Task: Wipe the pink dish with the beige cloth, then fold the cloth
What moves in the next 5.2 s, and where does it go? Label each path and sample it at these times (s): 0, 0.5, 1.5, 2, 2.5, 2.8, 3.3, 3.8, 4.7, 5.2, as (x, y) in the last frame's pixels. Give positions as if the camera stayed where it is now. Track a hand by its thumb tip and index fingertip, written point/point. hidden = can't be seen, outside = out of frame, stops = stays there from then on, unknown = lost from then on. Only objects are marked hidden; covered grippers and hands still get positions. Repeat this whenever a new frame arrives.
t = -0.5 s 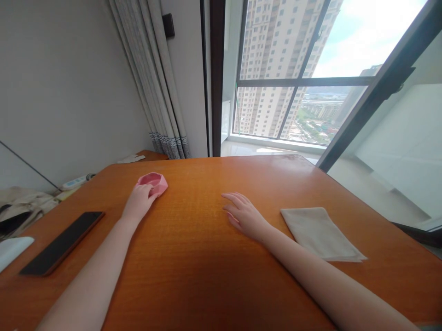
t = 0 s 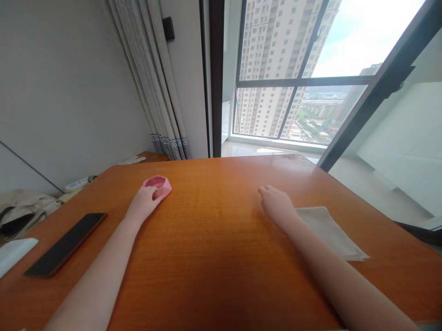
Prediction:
pink dish: (157, 188) (155, 189) (155, 189) (155, 189) (155, 189) (155, 189) (155, 189) (156, 186) (227, 193) (228, 195)
beige cloth: (326, 232) (240, 229) (134, 226) stops
left hand: (162, 195)/(160, 190) (232, 244)/(238, 241) (130, 239)/(119, 240) (227, 214)/(223, 215) (226, 203)/(226, 206) (226, 203)/(225, 206) (191, 185)/(191, 177) (165, 192)/(161, 192) (227, 207)/(228, 205) (210, 209)/(214, 198)

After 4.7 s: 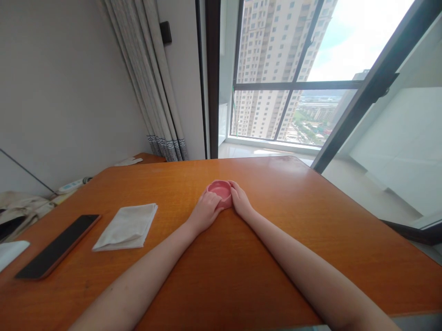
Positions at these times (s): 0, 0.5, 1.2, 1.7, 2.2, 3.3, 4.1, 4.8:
pink dish: (220, 193) (220, 195) (212, 195) (212, 195) (212, 195) (199, 189) (202, 193) (204, 193)
beige cloth: (128, 226) (128, 226) (150, 217) (233, 197) (220, 195) (213, 200) (216, 202) (215, 203)
left hand: (221, 207)/(222, 205) (204, 209)/(208, 198) (148, 216)/(143, 216) (205, 190)/(205, 188) (209, 198)/(205, 189) (204, 197)/(197, 185) (207, 200)/(193, 184) (208, 199)/(199, 188)
right hand: (232, 188)/(226, 181) (232, 188)/(226, 182) (234, 186)/(237, 171) (238, 185)/(233, 185) (220, 207)/(215, 201) (212, 210)/(211, 209) stops

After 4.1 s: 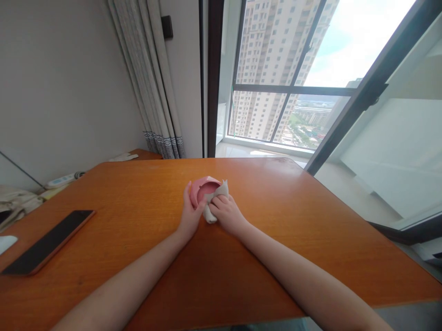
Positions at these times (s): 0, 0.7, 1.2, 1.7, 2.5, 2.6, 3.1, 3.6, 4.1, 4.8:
left hand: (205, 198)/(192, 182) (206, 198)/(197, 186) (206, 197)/(198, 186) (207, 198)/(202, 188) (205, 195)/(200, 186) (205, 195)/(198, 187) (205, 196)/(196, 187) (203, 197)/(196, 185) (202, 200)/(195, 186) (206, 199)/(199, 185)

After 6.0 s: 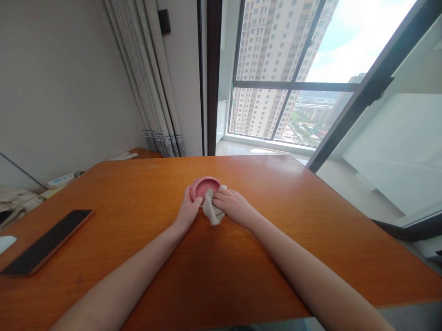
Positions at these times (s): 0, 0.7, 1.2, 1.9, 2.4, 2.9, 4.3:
beige cloth: (214, 206) (211, 209) (212, 209) (215, 195) (203, 207) (205, 205) (212, 209)
right hand: (214, 207)/(212, 206) (212, 211)/(210, 210) (211, 209)/(210, 209) (219, 209)/(211, 193) (211, 212)/(203, 200) (212, 214)/(204, 196) (215, 204)/(214, 205)

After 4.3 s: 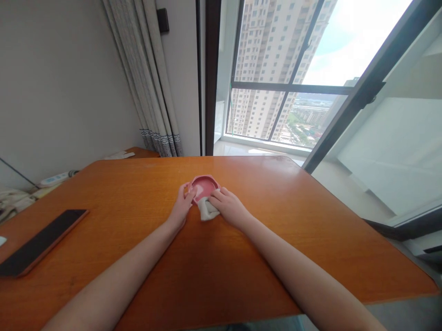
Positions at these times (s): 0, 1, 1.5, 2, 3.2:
right hand: (211, 204)/(211, 205) (211, 207)/(207, 201) (209, 206)/(205, 201) (211, 207)/(206, 199) (206, 211)/(204, 207)

